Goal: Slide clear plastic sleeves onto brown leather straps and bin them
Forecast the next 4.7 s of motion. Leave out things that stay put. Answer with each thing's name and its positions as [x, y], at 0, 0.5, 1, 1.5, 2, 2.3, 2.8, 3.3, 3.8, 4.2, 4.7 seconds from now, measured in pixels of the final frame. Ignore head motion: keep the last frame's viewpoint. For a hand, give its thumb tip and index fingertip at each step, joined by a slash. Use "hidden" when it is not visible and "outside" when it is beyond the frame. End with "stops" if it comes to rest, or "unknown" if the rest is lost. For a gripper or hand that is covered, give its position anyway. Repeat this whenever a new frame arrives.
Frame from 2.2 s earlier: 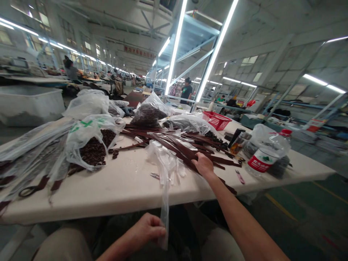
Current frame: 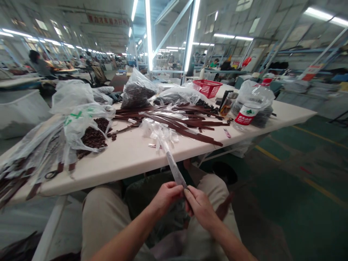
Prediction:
clear plastic sleeve: [173, 165] [170, 174] [167, 180] [163, 182] [165, 180] [163, 183] [170, 188] [174, 196] [192, 205] [183, 199] [183, 199]
brown leather strap: [191, 199] [190, 202] [186, 210] [184, 211] [184, 208] [184, 210] [185, 209] [192, 215] [208, 218] [203, 210] [193, 209]
left hand: [182, 185]/[182, 186] [180, 189]/[183, 187] [167, 184]/[169, 179] [162, 178]/[164, 177] [164, 179]/[167, 180] [157, 173]/[160, 171] [163, 177]/[164, 176] [170, 185]/[170, 189] [162, 176]/[161, 180] [172, 186]/[172, 189] [180, 196]/[179, 197]
right hand: [185, 191]/[184, 202] [183, 195]/[182, 206] [178, 201]/[180, 214] [177, 202]/[179, 214] [176, 198]/[179, 211] [176, 199]/[179, 211] [177, 198]/[179, 210] [174, 203]/[177, 208] [215, 227]/[223, 240] [194, 208]/[195, 212] [184, 201]/[189, 213]

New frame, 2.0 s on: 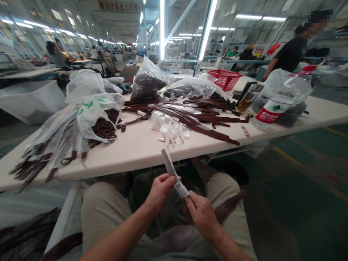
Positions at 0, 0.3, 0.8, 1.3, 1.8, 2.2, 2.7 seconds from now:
clear plastic sleeve: [174, 176] [172, 179] [179, 185] [183, 193] [202, 206] [192, 197] [192, 197]
brown leather strap: [193, 207] [193, 208] [195, 209] [202, 216] [221, 222] [214, 212] [203, 209]
left hand: [174, 175]/[176, 176] [167, 169]/[169, 167] [172, 173]/[173, 172] [179, 181]/[178, 185] [171, 172]/[170, 176] [182, 183]/[180, 185] [189, 194]/[188, 194]
right hand: [185, 196]/[188, 208] [185, 197]/[187, 209] [186, 196]/[187, 208] [183, 201]/[185, 205] [229, 232]/[237, 247] [204, 208]/[204, 212] [194, 200]/[199, 212]

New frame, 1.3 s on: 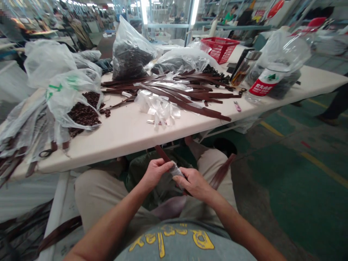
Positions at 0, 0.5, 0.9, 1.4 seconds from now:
clear plastic sleeve: [176, 171] [194, 180] [185, 173] [184, 174]
brown leather strap: [193, 188] [210, 192] [204, 184] [194, 183]
left hand: [171, 161]/[171, 165] [162, 153]/[162, 157] [174, 162]/[173, 164] [181, 171]/[181, 171]
right hand: [176, 178]/[178, 181] [217, 199]/[223, 209] [196, 182]/[196, 185] [186, 176]/[191, 186]

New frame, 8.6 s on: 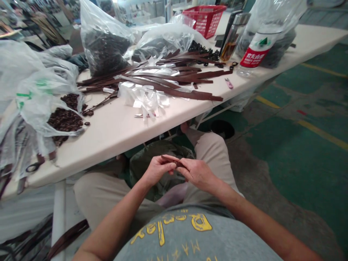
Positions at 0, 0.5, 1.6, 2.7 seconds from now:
brown leather strap: [181, 165] [181, 166] [175, 158] [210, 147]
left hand: [177, 166]/[178, 161] [181, 170]/[182, 164] [186, 186]/[189, 168] [179, 170]/[178, 174]
right hand: [178, 168]/[179, 169] [180, 171]/[182, 173] [168, 164]/[171, 165] [233, 127]/[235, 129]

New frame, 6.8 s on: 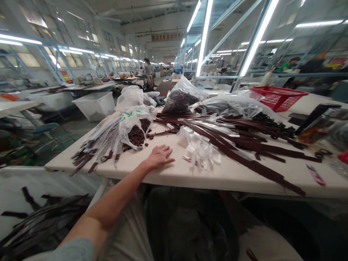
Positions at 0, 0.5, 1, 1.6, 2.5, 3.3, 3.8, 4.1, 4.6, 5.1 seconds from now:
brown leather strap: hidden hidden outside outside outside outside outside outside [227, 258] [224, 260]
small brown leather loop: hidden [148, 143] [178, 167] [206, 218] [213, 233] [217, 241] [215, 238] [220, 249] [213, 237] [219, 250]
left hand: [175, 162]/[174, 154] [147, 146]/[150, 146] [179, 168]/[174, 169] [207, 219]/[200, 218] [213, 236]/[210, 229] [216, 244]/[213, 236] [215, 243]/[212, 236] outside/[220, 244] [214, 242]/[212, 232] [220, 256]/[218, 243]

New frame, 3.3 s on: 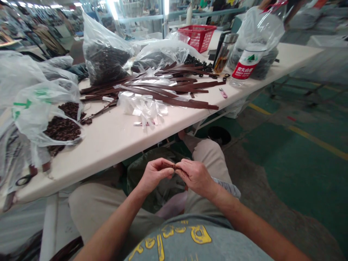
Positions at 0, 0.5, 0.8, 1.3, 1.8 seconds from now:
clear plastic sleeve: [227, 187] [231, 191] [233, 192] [235, 194] [238, 196]
brown leather strap: [208, 179] [196, 177] [186, 174] [183, 172] [182, 174]
left hand: [173, 170]/[172, 167] [173, 169]/[172, 166] [177, 178]/[176, 168] [171, 170]/[170, 165] [177, 174]/[176, 168]
right hand: [176, 170]/[176, 172] [177, 173]/[180, 175] [175, 177]/[178, 182] [181, 176]/[185, 178] [178, 177]/[182, 178]

